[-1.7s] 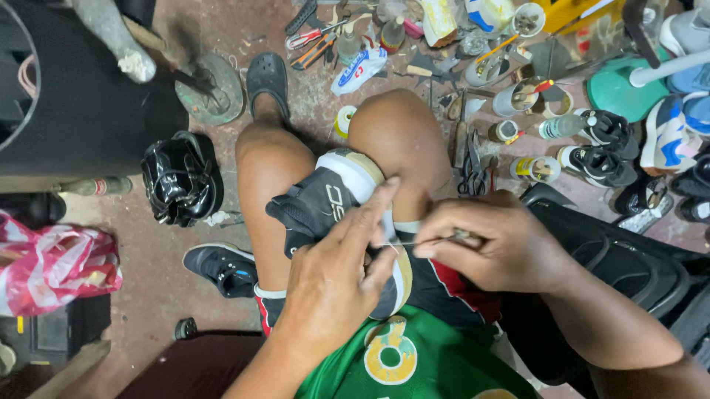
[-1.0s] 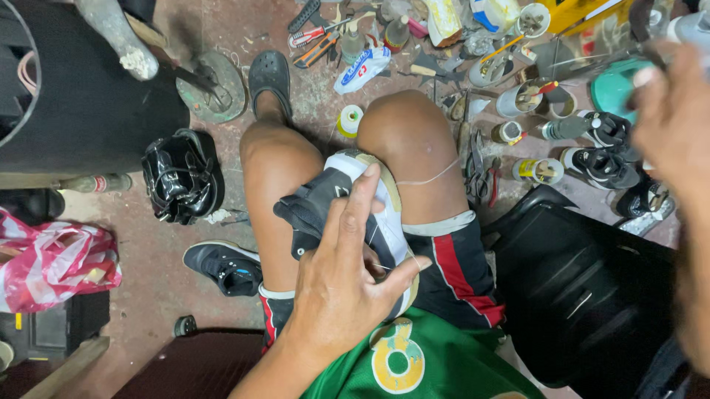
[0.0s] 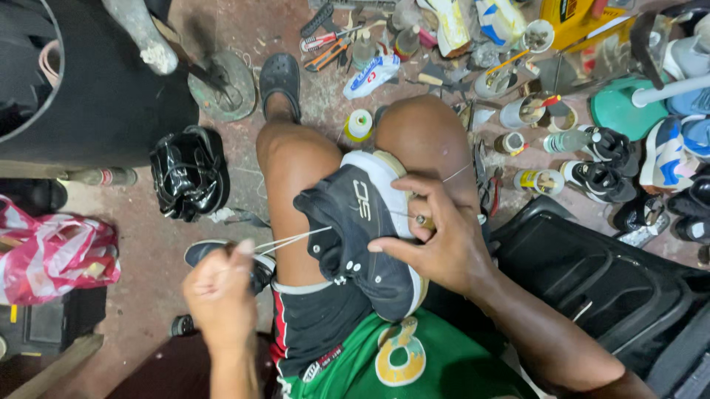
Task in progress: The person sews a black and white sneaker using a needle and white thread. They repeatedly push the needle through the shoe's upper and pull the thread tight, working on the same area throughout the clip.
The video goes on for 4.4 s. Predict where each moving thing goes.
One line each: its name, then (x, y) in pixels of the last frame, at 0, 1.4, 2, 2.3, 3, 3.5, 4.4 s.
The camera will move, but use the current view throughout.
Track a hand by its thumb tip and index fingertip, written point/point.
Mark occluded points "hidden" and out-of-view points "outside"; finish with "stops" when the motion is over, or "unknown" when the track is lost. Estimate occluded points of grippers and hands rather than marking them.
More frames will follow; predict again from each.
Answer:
wooden-handled stitching awl: (419, 219) hidden hidden hidden (457, 229) (451, 232) hidden
white thread: (291, 238) (444, 164) (439, 162) (318, 231) (456, 187) (450, 187) (457, 177)
left hand: (248, 245)/(227, 288) (346, 237)/(347, 197) (341, 239)/(334, 244) (303, 234)/(306, 235) (369, 222)/(374, 215) (365, 226)/(366, 236) (368, 219)/(372, 204)
right hand: (374, 248)/(397, 183) (395, 213)/(405, 219) (395, 195)/(401, 208) (452, 186)/(443, 186) (437, 227)/(420, 208) (434, 231)/(415, 210) (431, 230)/(411, 212)

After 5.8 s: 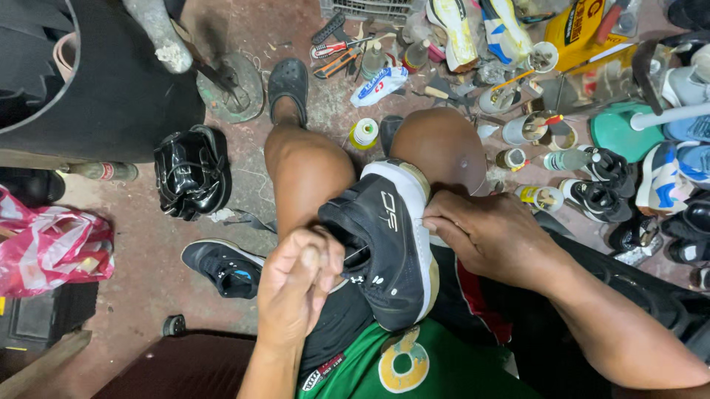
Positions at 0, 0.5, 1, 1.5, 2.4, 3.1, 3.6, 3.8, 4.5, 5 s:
black and white SC sneaker: (387, 242) (381, 241) (380, 242) (382, 239) (386, 227) (395, 230) (381, 231) (379, 231) (389, 236) (378, 241)
wooden-handled stitching awl: hidden hidden hidden hidden (489, 226) (499, 243) (493, 239) (491, 237) (482, 231) (431, 220)
white thread: (355, 255) (417, 217) (471, 184) (459, 195) (437, 216) (419, 237) (449, 200) (499, 169) (451, 223) (296, 248)
left hand: (321, 248)/(333, 254) (350, 238)/(355, 233) (347, 237)/(357, 206) (358, 239)/(349, 253) (429, 252)/(419, 230) (416, 254)/(439, 192) (445, 270)/(414, 174) (444, 269)/(410, 173) (328, 249)/(340, 233) (259, 252)/(235, 292)
right hand: (430, 224)/(435, 219) (426, 235)/(429, 224) (434, 236)/(425, 220) (441, 229)/(435, 218) (459, 228)/(498, 225) (464, 254)/(467, 249) (491, 188)/(495, 175) (635, 86)/(647, 71) (481, 241)/(461, 215) (386, 253)/(406, 187)

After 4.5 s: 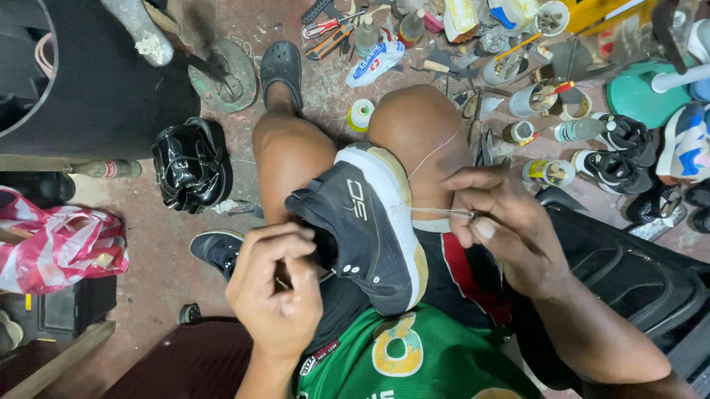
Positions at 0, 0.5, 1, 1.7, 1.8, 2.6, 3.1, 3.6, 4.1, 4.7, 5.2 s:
black and white SC sneaker: (366, 226) (364, 229) (364, 228) (362, 224) (363, 223) (346, 216) (361, 228) (366, 233) (369, 240) (374, 244) (368, 241)
wooden-handled stitching awl: (468, 215) (418, 205) (424, 206) (460, 205) (476, 198) hidden hidden hidden hidden (460, 252) (452, 247)
white thread: (433, 209) (286, 238) (280, 208) (415, 208) (421, 202) (378, 139) (439, 187) (464, 168) (473, 173) (469, 156) (457, 156)
left hand: (304, 242)/(314, 225) (248, 244)/(227, 284) (333, 238)/(329, 227) (327, 235)/(325, 236) (324, 236)/(325, 212) (318, 238)/(315, 247) (349, 234)/(343, 248) (347, 222)/(363, 208) (352, 220)/(367, 206) (362, 234)/(377, 218) (356, 232)/(367, 215)
right hand: (467, 226)/(446, 199) (373, 240)/(390, 171) (396, 253)/(406, 152) (431, 212)/(439, 206) (440, 200)/(447, 202) (340, 213)/(360, 216) (462, 175)/(462, 179) (640, 131)/(620, 137) (489, 221)/(468, 202) (443, 248)/(421, 227) (435, 242)/(411, 218)

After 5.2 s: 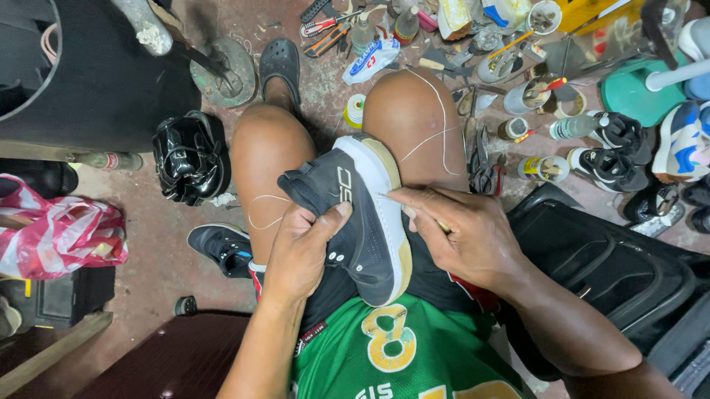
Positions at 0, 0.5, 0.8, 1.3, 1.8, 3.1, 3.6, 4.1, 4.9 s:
wooden-handled stitching awl: (435, 221) hidden hidden hidden hidden hidden hidden hidden (454, 183)
white thread: (442, 133) (434, 132) (429, 129) (418, 124) (430, 127) (440, 127) (439, 129) stops
left hand: (343, 208)/(355, 192) (346, 208)/(357, 189) (351, 207)/(356, 198) (344, 198)/(347, 189) (325, 225)/(327, 220) (327, 214)/(334, 198) (331, 212)/(351, 197) (337, 217)/(337, 223) (331, 211)/(344, 206)
right hand: (419, 217)/(395, 192) (414, 212)/(392, 190) (409, 208)/(392, 189) (394, 197)/(379, 178) (390, 195)/(394, 190) (409, 198)/(410, 190) (403, 203)/(409, 191) (417, 207)/(406, 193) (412, 194)/(455, 172)

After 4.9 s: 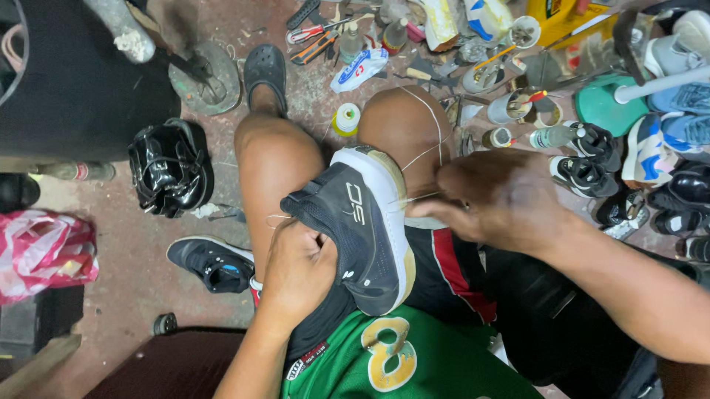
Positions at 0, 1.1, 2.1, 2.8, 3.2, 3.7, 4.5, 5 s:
wooden-handled stitching awl: (457, 203) (457, 166) (455, 223) hidden hidden (454, 209) (412, 204) (409, 202)
white thread: (437, 146) (413, 160) (410, 220) (462, 160) (416, 166) (422, 204) (400, 200) (404, 197)
left hand: (332, 231)/(345, 225) (381, 223)/(379, 202) (378, 226)/(393, 172) (417, 255)/(380, 150) (418, 249)/(375, 143) (285, 246)/(297, 228) (264, 248)/(261, 244) (311, 236)/(284, 258)
right hand: (416, 213)/(458, 192) (435, 160)/(429, 136) (421, 233)/(426, 222) (572, 92)/(581, 79) (503, 190)/(496, 167) (452, 225)/(439, 176) (364, 232)/(382, 172) (363, 229)/(381, 170)

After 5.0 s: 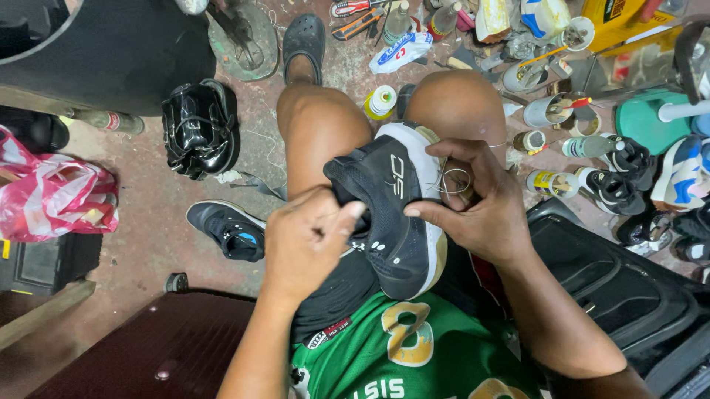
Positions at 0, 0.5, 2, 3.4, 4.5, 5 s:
wooden-handled stitching awl: (459, 187) (456, 185) (454, 188) (494, 185) hidden hidden
white thread: (455, 181) (324, 217) (308, 196) (492, 116) (509, 149) (547, 201)
left hand: (354, 208)/(325, 227) (263, 223)/(246, 213) (342, 221)/(346, 204) (355, 209)/(359, 180) (385, 196)/(370, 207) (380, 198)/(387, 189)
right hand: (407, 208)/(435, 151) (407, 210)/(434, 152) (404, 209)/(432, 150) (470, 184)/(475, 190) (619, 103)/(605, 128) (687, 178)/(679, 198)

